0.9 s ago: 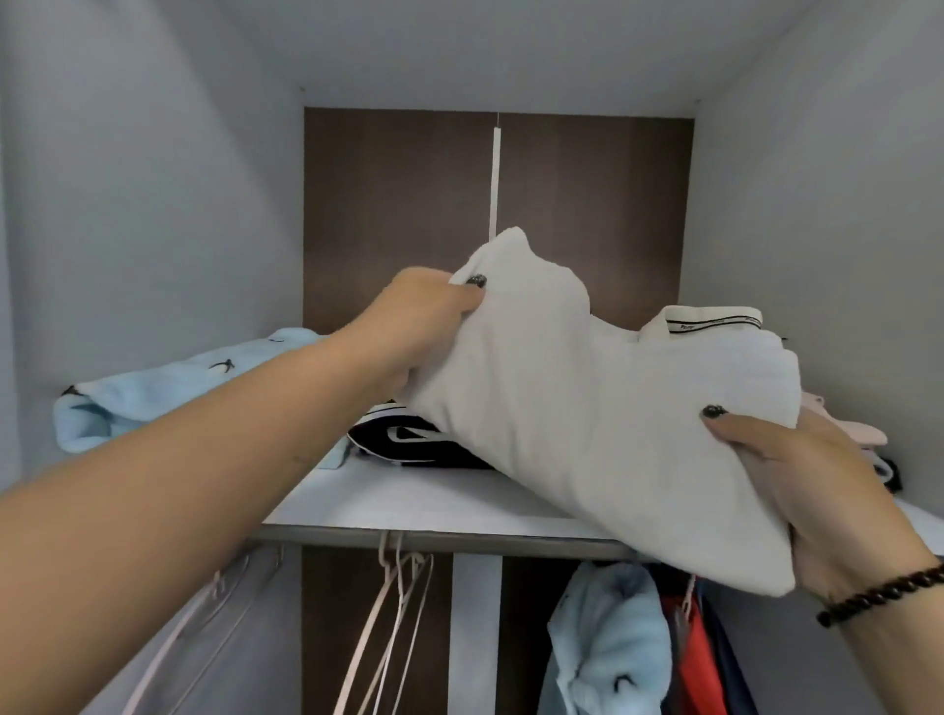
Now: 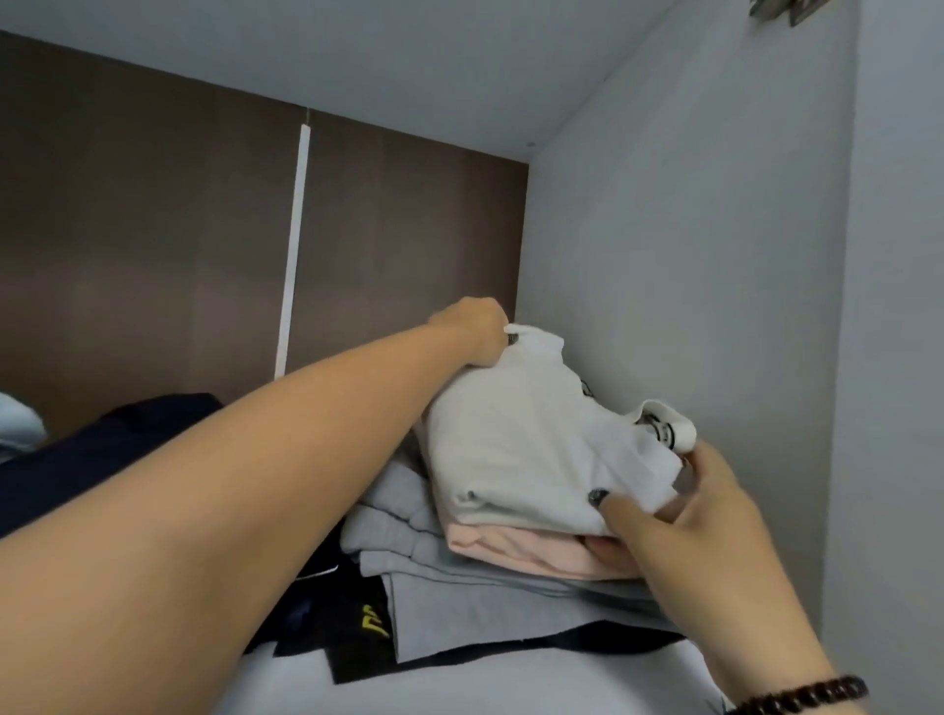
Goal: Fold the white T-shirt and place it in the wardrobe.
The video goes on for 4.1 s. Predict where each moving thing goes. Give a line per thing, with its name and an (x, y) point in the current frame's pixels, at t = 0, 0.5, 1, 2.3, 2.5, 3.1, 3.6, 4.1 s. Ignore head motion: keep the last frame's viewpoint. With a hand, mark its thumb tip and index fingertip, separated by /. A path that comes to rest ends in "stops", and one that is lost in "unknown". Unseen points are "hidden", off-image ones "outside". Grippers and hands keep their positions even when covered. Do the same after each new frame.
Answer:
folded white T-shirt: (538, 435) (509, 451) (532, 450) (535, 461) stops
left hand: (503, 338)/(491, 352) (487, 384)/(469, 405) (484, 439)/(463, 400) unknown
right hand: (599, 492)/(633, 422) (585, 401)/(595, 378) (514, 470)/(509, 439) unknown

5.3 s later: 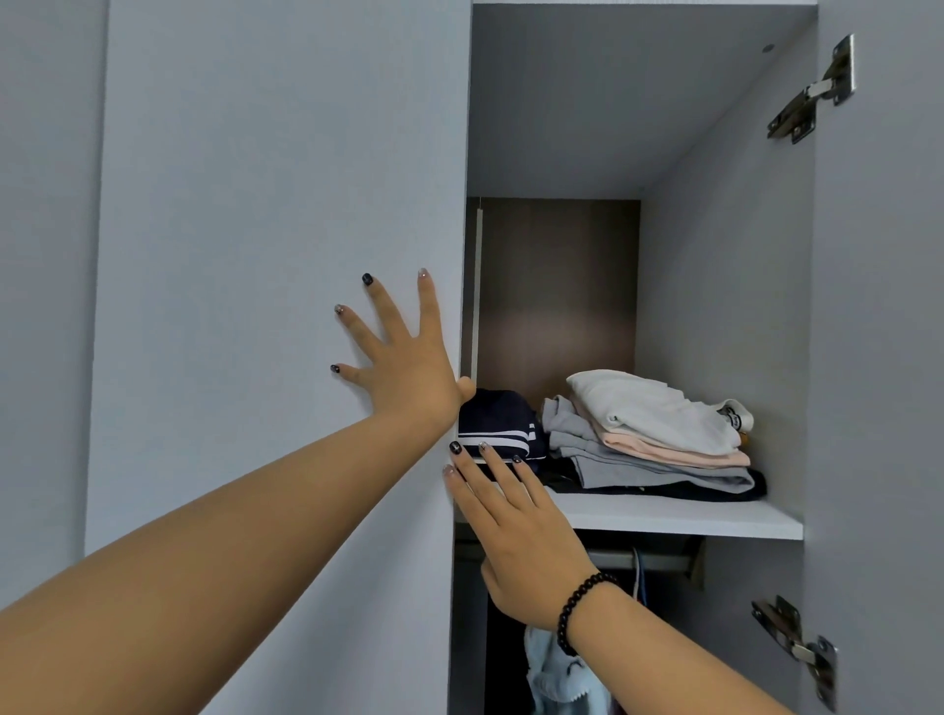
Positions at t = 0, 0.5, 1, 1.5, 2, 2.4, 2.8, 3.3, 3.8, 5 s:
white left-hinged wardrobe door: (280, 369) (277, 390) (279, 419) stops
white right-hinged wardrobe door: (879, 369) (879, 369) (879, 369) (879, 369) outside outside outside (705, 410) (666, 389) (665, 412)
left hand: (475, 375)/(417, 270) (476, 370)/(421, 277) (513, 402)/(469, 307) outside unknown
right hand: (488, 568)/(458, 472) (502, 535)/(466, 464) (707, 500)/(635, 410) outside unknown

